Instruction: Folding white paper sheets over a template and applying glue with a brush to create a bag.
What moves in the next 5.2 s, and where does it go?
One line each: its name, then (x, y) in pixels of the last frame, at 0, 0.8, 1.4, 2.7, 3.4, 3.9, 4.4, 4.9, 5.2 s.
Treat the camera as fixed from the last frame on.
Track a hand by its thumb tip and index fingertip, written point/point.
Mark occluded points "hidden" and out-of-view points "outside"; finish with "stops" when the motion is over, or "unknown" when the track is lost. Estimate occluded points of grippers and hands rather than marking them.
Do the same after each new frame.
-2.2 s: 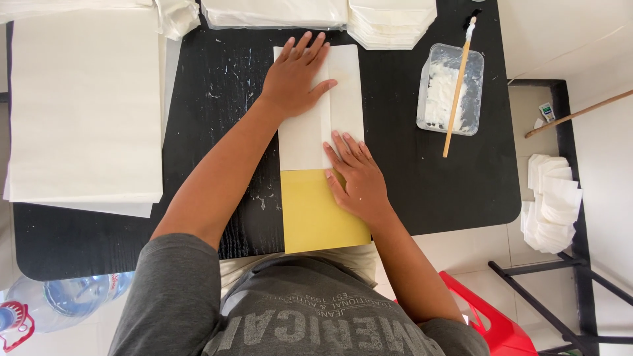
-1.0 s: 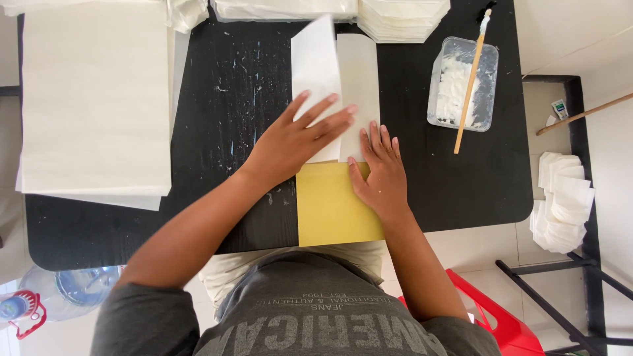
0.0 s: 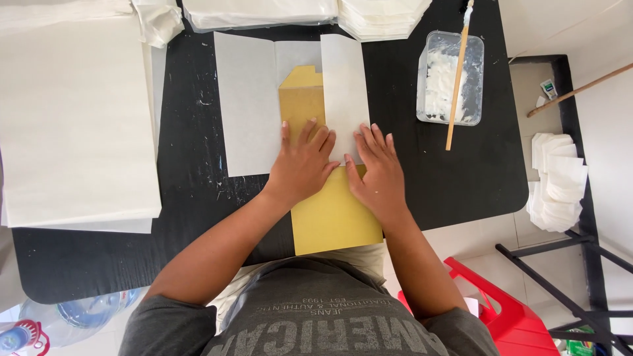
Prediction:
wooden-handled glue brush: (459, 75) (459, 73) (591, 60) (556, 75) (566, 84) (536, 70) (318, 54) (287, 93) (288, 99)
left hand: (338, 163)/(332, 134) (335, 162)/(325, 139) (334, 161)/(327, 138) (328, 152)/(326, 137) (328, 139)/(324, 135) (331, 140)/(303, 98) (329, 143)/(300, 96) (297, 134)/(284, 104) (284, 134)/(294, 99)
right hand: (348, 157)/(354, 133) (469, 88)/(456, 72) (544, 64)/(534, 57) (519, 75)/(507, 69) (546, 81)/(535, 69) (538, 64)/(546, 54) (269, 89)/(282, 70) (247, 126)/(251, 106) (249, 126)/(253, 107)

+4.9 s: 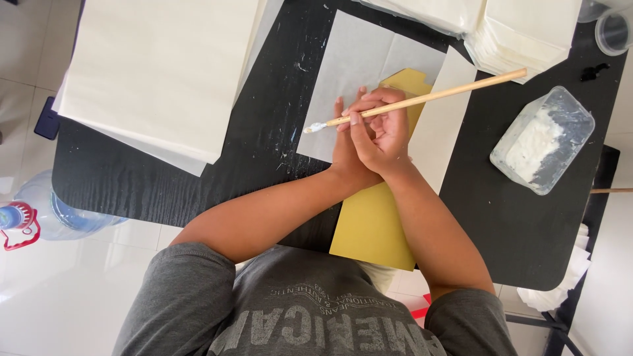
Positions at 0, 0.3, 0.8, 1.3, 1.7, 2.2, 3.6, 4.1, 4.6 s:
wooden-handled glue brush: (415, 100) (411, 106) (412, 106) (412, 103) (405, 98) (408, 105) (405, 57) (392, 47) (414, 61)
left hand: (376, 135)/(377, 101) (363, 130)/(389, 100) (348, 122)/(371, 108) (350, 124)/(377, 109) (339, 133)/(332, 133) (363, 130)/(381, 98) (399, 153)/(389, 100) (396, 144)/(400, 101) (396, 156)/(390, 115)
right hand: (354, 115)/(369, 97) (354, 114)/(369, 98) (353, 117)/(366, 101) (351, 118)/(364, 102) (353, 118)/(363, 103) (355, 115)/(367, 97) (357, 83)/(366, 71) (339, 81)/(344, 75) (352, 75)/(360, 67)

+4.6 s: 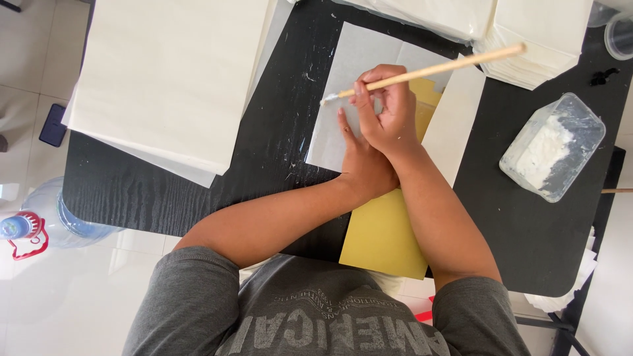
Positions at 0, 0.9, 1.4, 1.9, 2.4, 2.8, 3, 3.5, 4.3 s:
wooden-handled glue brush: (422, 73) (426, 79) (422, 69) (423, 64) (433, 77) (424, 78) (414, 79) (369, 92) (436, 70)
left hand: (403, 164)/(397, 123) (407, 161)/(395, 123) (407, 165)/(400, 116) (404, 164)/(402, 120) (407, 164)/(402, 116) (405, 165)/(403, 120) (408, 167)/(394, 127) (406, 161)/(391, 135) (406, 163)/(405, 117)
right hand: (360, 87)/(368, 79) (358, 104)/(363, 93) (359, 97)/(366, 89) (361, 81)/(368, 77) (372, 78)/(378, 70) (362, 90)/(367, 81) (354, 102)/(358, 91) (331, 132)/(327, 122) (376, 66)/(380, 61)

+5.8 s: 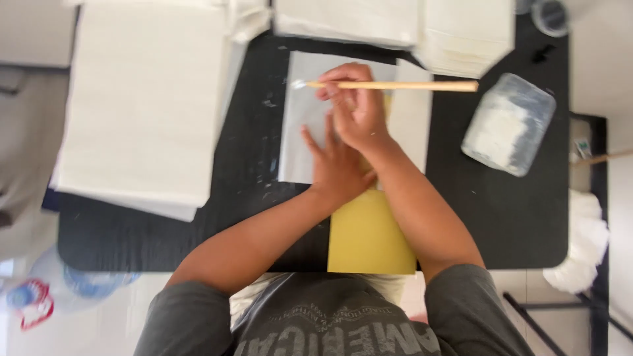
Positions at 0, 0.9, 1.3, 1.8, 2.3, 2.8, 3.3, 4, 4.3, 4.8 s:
wooden-handled glue brush: (384, 85) (615, 121) (600, 119) outside (511, 41) (369, 9) (344, 36) (345, 32) (356, 22) (351, 27)
right hand: (330, 88)/(330, 79) (578, 117)/(574, 106) (577, 116)/(572, 105) (625, 129)/(628, 119) (479, 41)/(504, 18) (315, 43)/(324, 26) (311, 61)/(317, 41) (310, 55)/(318, 39) (316, 45)/(322, 31) (315, 49)/(320, 34)

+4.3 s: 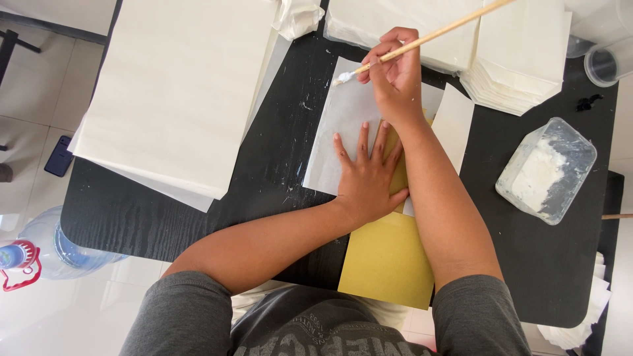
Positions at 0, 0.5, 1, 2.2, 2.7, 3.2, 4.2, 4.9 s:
wooden-handled glue brush: (420, 41) (415, 44) (397, 48) (422, 40) (440, 49) (423, 46) (424, 54) (443, 63)
right hand: (373, 56)/(382, 44) (371, 61)/(380, 46) (363, 62)/(370, 47) (371, 53)/(380, 40) (371, 50)/(380, 35) (363, 49)/(365, 38) (364, 52)/(366, 53) (382, 50)/(384, 42)

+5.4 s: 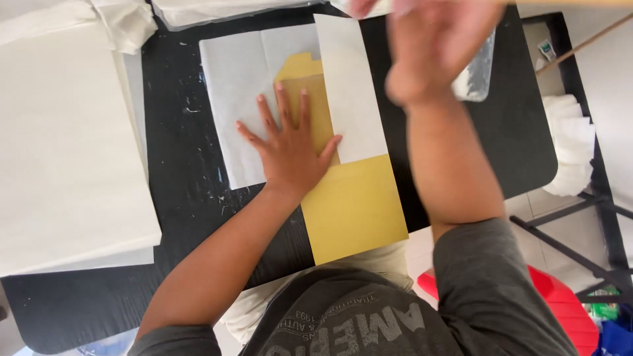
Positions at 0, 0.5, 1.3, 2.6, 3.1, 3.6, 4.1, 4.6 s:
wooden-handled glue brush: (391, 9) (476, 18) (464, 28) (486, 19) (488, 18) (516, 17) (498, 19) (499, 19)

